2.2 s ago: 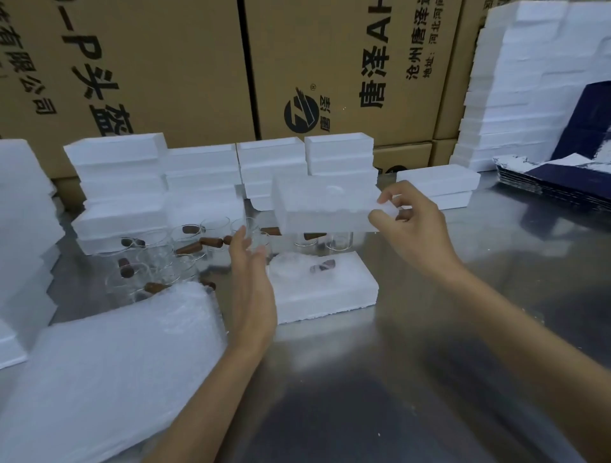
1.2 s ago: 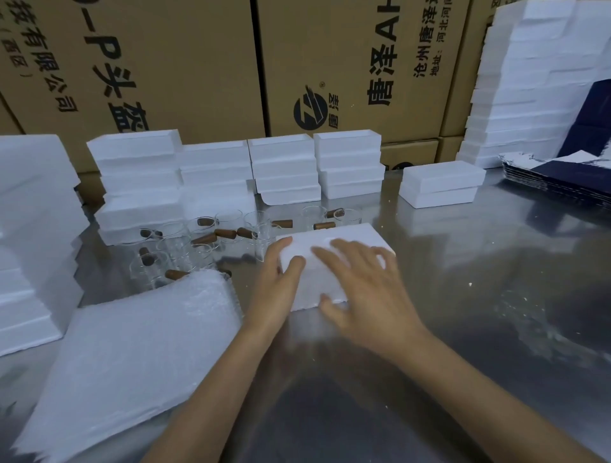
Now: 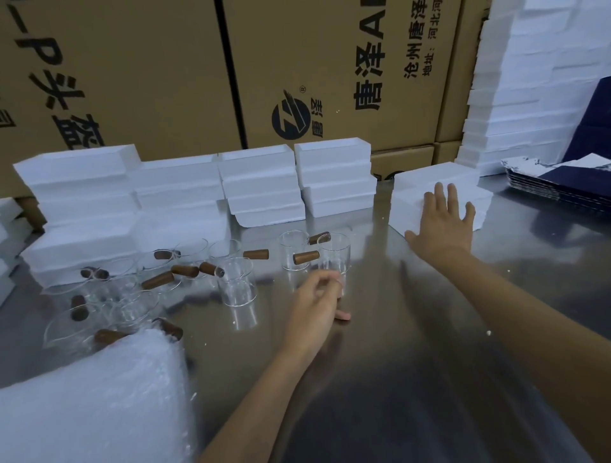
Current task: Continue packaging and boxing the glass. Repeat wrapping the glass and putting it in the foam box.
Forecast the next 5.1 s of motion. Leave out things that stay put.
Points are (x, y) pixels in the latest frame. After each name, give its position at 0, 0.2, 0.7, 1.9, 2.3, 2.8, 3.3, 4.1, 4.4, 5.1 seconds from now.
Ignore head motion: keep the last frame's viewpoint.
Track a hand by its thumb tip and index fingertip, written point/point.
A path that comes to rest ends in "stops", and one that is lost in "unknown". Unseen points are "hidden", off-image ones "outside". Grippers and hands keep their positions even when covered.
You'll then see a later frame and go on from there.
white foam box base: (256, 161) (256, 161) (256, 161) (264, 218) (280, 392) (282, 402) stops
bubble wrap sheet: (100, 406) (100, 406) (100, 406) (100, 406) (100, 406) (101, 435) (116, 418) (117, 401) (102, 380) (150, 309)
glass cup with wooden handle: (139, 315) (139, 315) (139, 315) (139, 315) (139, 315) (139, 315) (164, 283) (145, 343) (107, 384) (155, 354)
left hand: (335, 281)/(345, 280) (334, 281)/(344, 280) (234, 238)/(228, 213) (215, 242)/(213, 228) (234, 433)/(240, 391) (163, 384)/(116, 403) (117, 385)/(115, 410) (51, 361)/(67, 381) outside/(37, 346) (151, 407)/(176, 393)
right hand: (409, 228)/(430, 193) (362, 247)/(373, 207) (255, 220)/(264, 204) (307, 222)/(308, 213) (331, 396)/(337, 389) (185, 311)/(185, 316) (176, 286)/(186, 310) (182, 374)/(171, 367) (158, 400)/(156, 399) (184, 385)/(184, 433)

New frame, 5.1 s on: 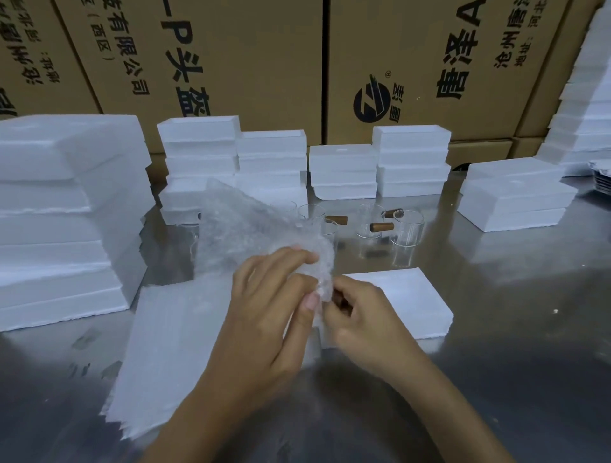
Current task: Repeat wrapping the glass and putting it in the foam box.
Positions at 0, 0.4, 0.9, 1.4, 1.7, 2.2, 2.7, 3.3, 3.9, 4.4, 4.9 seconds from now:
bubble wrap sheet: (267, 243) (320, 232) (302, 275) (308, 286) (301, 275) (295, 285) (347, 298) (393, 315) (381, 317) (379, 331) (374, 331)
glass cup with wooden handle: (301, 263) (320, 247) (297, 260) (299, 266) (294, 255) (292, 280) (341, 311) (385, 323) (377, 324) (376, 334) (373, 333)
left hand: (307, 291)/(316, 289) (314, 295)/(327, 287) (258, 249)/(255, 216) (266, 256)/(259, 227) (258, 247)/(263, 240) (292, 270)/(283, 244) (317, 275)/(339, 259) (401, 341)/(387, 303) (364, 311)/(370, 325) (364, 334)/(362, 341) (394, 337)/(365, 337)
right hand: (314, 290)/(320, 317) (346, 279)/(351, 294) (318, 289)/(307, 303) (323, 293)/(326, 308) (332, 275)/(308, 266) (313, 287)/(295, 286) (345, 289)/(348, 271) (409, 321)/(423, 292) (396, 318)/(389, 317) (382, 343)/(387, 317) (388, 344)/(384, 303)

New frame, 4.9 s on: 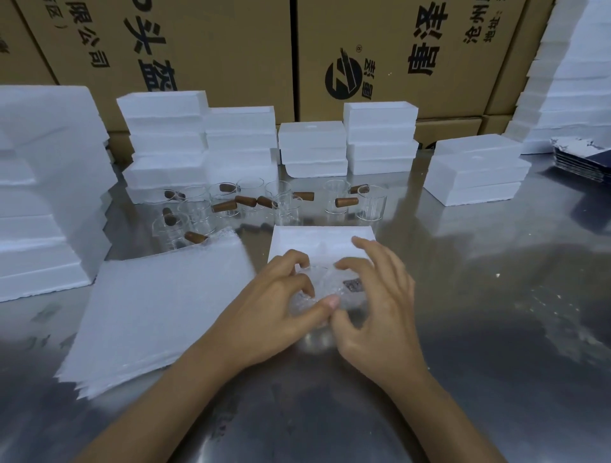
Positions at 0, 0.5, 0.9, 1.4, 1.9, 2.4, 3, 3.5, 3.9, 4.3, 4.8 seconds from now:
white foam box base: (322, 250) (327, 256) (329, 258) (326, 258) (322, 260) (322, 260) (322, 260) (322, 260) (322, 260) (322, 260) (416, 254)
white foam box lid: (312, 136) (312, 136) (312, 136) (312, 136) (312, 136) (319, 136) (341, 112) (330, 224) (329, 228) (323, 227) (422, 224)
bubble wrap sheet: (323, 294) (305, 204) (313, 238) (310, 235) (304, 235) (304, 235) (304, 235) hidden hidden hidden hidden
glass cup with wooden handle: (322, 296) (303, 206) (311, 241) (308, 237) (304, 237) (304, 237) (304, 237) hidden hidden hidden hidden
left hand: (336, 297)/(317, 302) (309, 223)/(295, 178) (309, 243)/(319, 214) (311, 242)/(311, 211) (287, 171)/(287, 156) (311, 148)/(310, 122) (328, 121)/(329, 111) (322, 230)/(332, 214) (318, 241)/(328, 228) (300, 220)/(306, 205) (338, 207)/(361, 214)
right hand: (334, 305)/(332, 269) (366, 270)/(371, 248) (367, 273)/(372, 248) (368, 269)/(371, 247) (385, 219)/(377, 224) (400, 212)/(379, 219) (398, 213)/(378, 225) (406, 215)/(385, 222) (412, 220)/(395, 224) (355, 222)/(366, 201) (337, 240)/(344, 218)

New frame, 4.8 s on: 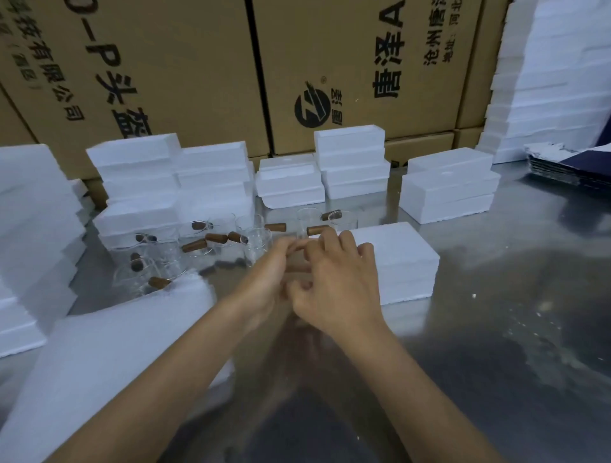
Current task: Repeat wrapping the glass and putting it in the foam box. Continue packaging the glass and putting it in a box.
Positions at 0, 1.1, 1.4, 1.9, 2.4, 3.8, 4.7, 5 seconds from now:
white foam box base: (387, 282) (445, 234) (439, 238) stops
white foam box lid: (387, 250) (443, 209) stops
white foam box base: (136, 218) (136, 218) (136, 218) (136, 218) (141, 215) (303, 320) stops
bubble wrap sheet: (119, 358) (119, 358) (119, 358) (119, 358) (119, 358) (119, 358) (126, 358) (127, 349)
left hand: (298, 240)/(324, 245) (391, 219)/(399, 226) (339, 236)/(346, 236) (173, 209)/(169, 202) (146, 225)/(147, 215) (220, 281)/(227, 276) (180, 307)/(180, 323) (173, 293)/(172, 305)
right hand: (298, 276)/(307, 251) (386, 243)/(397, 203) (332, 261)/(334, 218) (295, 289)/(294, 258) (298, 279)/(291, 261) (331, 240)/(326, 223) (331, 237)/(336, 244) (344, 233)/(340, 244)

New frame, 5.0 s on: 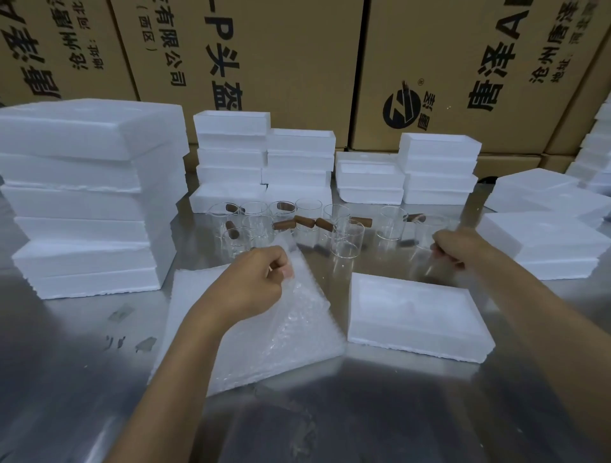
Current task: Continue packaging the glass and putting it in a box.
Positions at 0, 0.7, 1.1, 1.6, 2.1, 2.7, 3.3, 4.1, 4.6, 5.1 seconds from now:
bubble wrap sheet: (258, 310) (269, 303) (298, 259) (339, 224) (319, 230) (331, 253) (307, 225) (372, 247) (353, 256) (351, 277)
glass cup with wooden handle: (432, 234) (307, 269) (307, 258) (332, 239) (316, 241) (324, 255) (297, 238) (363, 270) (349, 270) (348, 283)
left hand: (284, 267)/(287, 278) (272, 226)/(272, 247) (305, 233)/(316, 248) (328, 234)/(339, 246) (267, 207)/(249, 182) (308, 218)/(328, 222) (280, 210)/(281, 203) (364, 257)/(347, 258) (354, 273)/(355, 255) (350, 255)/(360, 245)
right hand: (437, 239)/(433, 250) (336, 265)/(329, 296) (334, 260)/(323, 285) (359, 247)/(355, 253) (357, 254)/(367, 270) (348, 273)/(356, 285) (403, 216)/(387, 241) (380, 236)/(378, 245) (361, 264)/(382, 267) (357, 277)/(367, 288)

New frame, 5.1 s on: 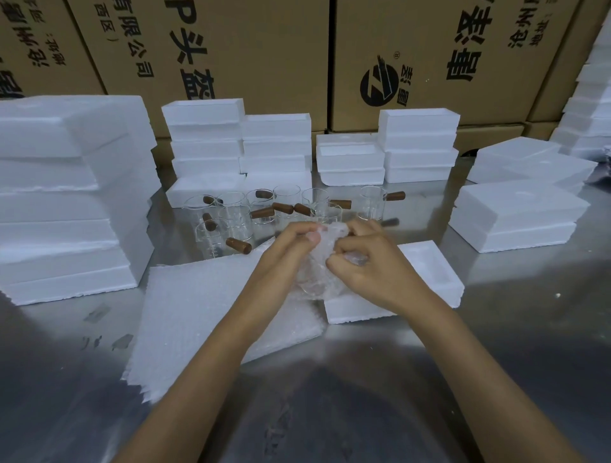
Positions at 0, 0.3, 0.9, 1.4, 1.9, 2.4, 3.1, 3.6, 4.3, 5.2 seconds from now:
bubble wrap sheet: (323, 260) (312, 248) (301, 258) (345, 248) (353, 266) (344, 257) (344, 257) (344, 257) hidden hidden
glass cup with wooden handle: (321, 265) (310, 251) (298, 259) (343, 250) (350, 268) (345, 260) (345, 260) (345, 260) hidden hidden
white foam box lid: (279, 184) (279, 184) (279, 184) (279, 184) (279, 184) (279, 184) (282, 185) (286, 186) (377, 230) (363, 253)
left hand: (317, 237)/(328, 227) (297, 243)/(299, 219) (286, 254)/(308, 234) (343, 266)/(332, 216) (341, 281)/(343, 252) (290, 196)/(297, 183) (298, 199)/(298, 178) (304, 204)/(304, 175) (425, 258)/(414, 207) (371, 176)/(393, 210)
right hand: (328, 259)/(336, 269) (328, 224)/(329, 210) (302, 259)/(305, 226) (352, 235)/(357, 210) (356, 268)/(359, 246) (423, 215)/(413, 221) (435, 220)/(415, 230) (435, 221)/(413, 230) (450, 220)/(426, 230) (382, 210)/(377, 210)

